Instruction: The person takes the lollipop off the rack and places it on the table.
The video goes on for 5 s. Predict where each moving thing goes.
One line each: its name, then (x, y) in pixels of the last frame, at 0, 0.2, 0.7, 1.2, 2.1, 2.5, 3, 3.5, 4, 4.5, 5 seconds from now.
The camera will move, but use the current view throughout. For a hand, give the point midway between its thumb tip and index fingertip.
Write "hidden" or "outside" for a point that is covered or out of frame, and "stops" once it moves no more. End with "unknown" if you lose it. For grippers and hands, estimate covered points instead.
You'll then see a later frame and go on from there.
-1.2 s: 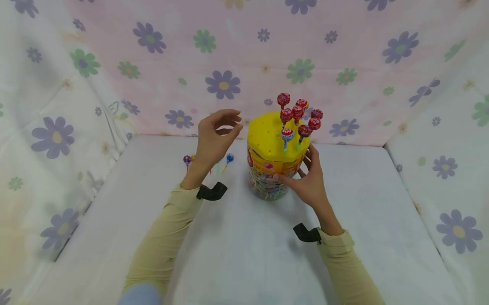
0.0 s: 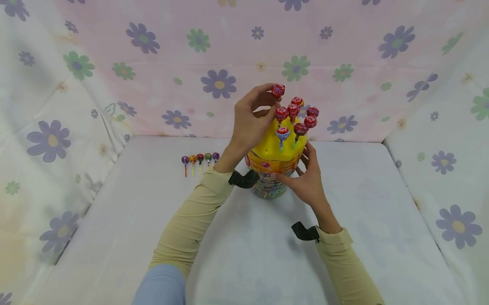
red lollipop with green stick: (278, 91) (273, 90) (248, 95) (221, 112) (175, 160) stops
left hand: (273, 97) (267, 95) (243, 101) (218, 116) (172, 162) (171, 163) (170, 162) (188, 140) (235, 128) (272, 140) (278, 140)

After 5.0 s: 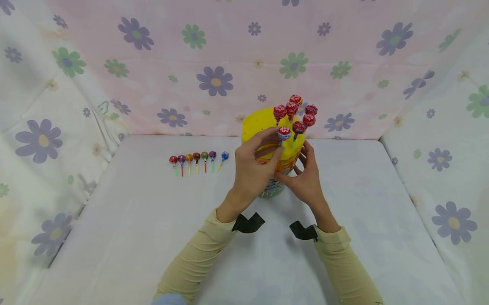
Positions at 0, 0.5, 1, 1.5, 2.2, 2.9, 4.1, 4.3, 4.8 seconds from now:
blue lollipop: (284, 134) (283, 130) (253, 128) (218, 137) (214, 163) (215, 169) stops
left hand: (276, 139) (276, 133) (248, 133) (214, 141) (209, 166) (211, 170) (245, 129) (259, 120) (275, 116)

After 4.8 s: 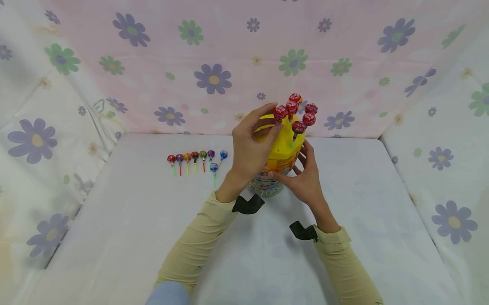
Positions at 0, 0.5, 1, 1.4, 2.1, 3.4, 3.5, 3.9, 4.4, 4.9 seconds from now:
red lollipop with yellow stick: (280, 113) (276, 110) (234, 119) (209, 143) (206, 168) stops
red lollipop with yellow stick: (291, 108) (291, 108) (291, 108) (291, 108) (291, 108) (291, 108) (291, 108) (292, 107) (294, 107) (269, 110)
left hand: (274, 115) (270, 114) (229, 124) (206, 145) (201, 169) (253, 117) (264, 114) (283, 114) (288, 110) (263, 112)

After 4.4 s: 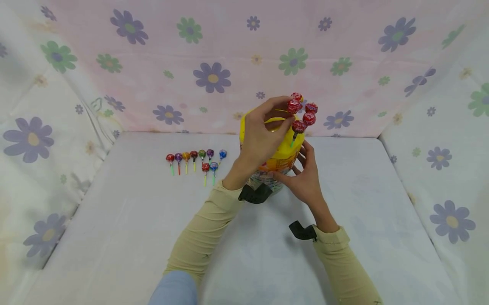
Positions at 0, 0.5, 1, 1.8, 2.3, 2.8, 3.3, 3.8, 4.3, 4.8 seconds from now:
red lollipop with yellow stick: (294, 107) (270, 110) (217, 129) (196, 167) stops
dark red lollipop with green stick: (299, 126) (299, 126) (299, 126) (299, 126) (299, 126) (299, 128) (272, 116) (196, 140) (189, 163) (190, 167)
left hand: (289, 109) (263, 112) (213, 133) (191, 169) (207, 143) (289, 131) (266, 120) (192, 143) (185, 164) (185, 166)

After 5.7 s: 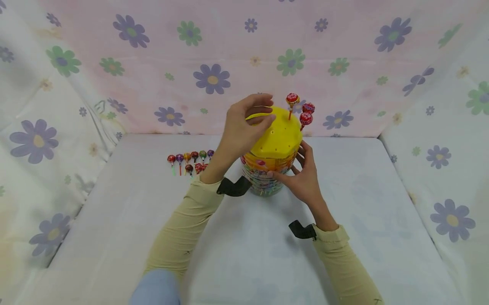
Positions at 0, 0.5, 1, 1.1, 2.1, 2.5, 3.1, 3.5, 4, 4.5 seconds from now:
orange and red lollipop: (293, 100) (295, 101) (292, 88) (283, 89) (179, 153) (178, 168) stops
left hand: (267, 108) (290, 104) (287, 94) (279, 95) (176, 154) (174, 169) (218, 139) (288, 124) (303, 121) (304, 118)

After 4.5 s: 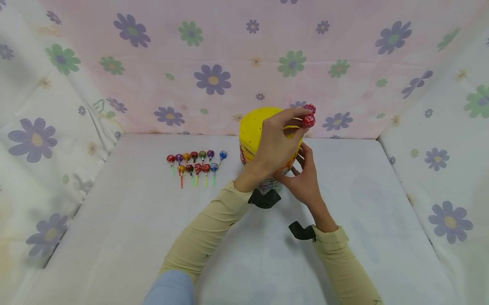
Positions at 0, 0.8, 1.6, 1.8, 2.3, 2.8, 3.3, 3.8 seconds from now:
red lollipop with yellow stick: (309, 121) (229, 111) (174, 166) stops
magenta lollipop with green stick: (310, 108) (310, 108) (310, 108) (310, 108) (310, 108) (310, 108) (310, 108) (315, 99)
left hand: (305, 119) (224, 113) (169, 166) (168, 168) (171, 158) (244, 120) (301, 110) (311, 101)

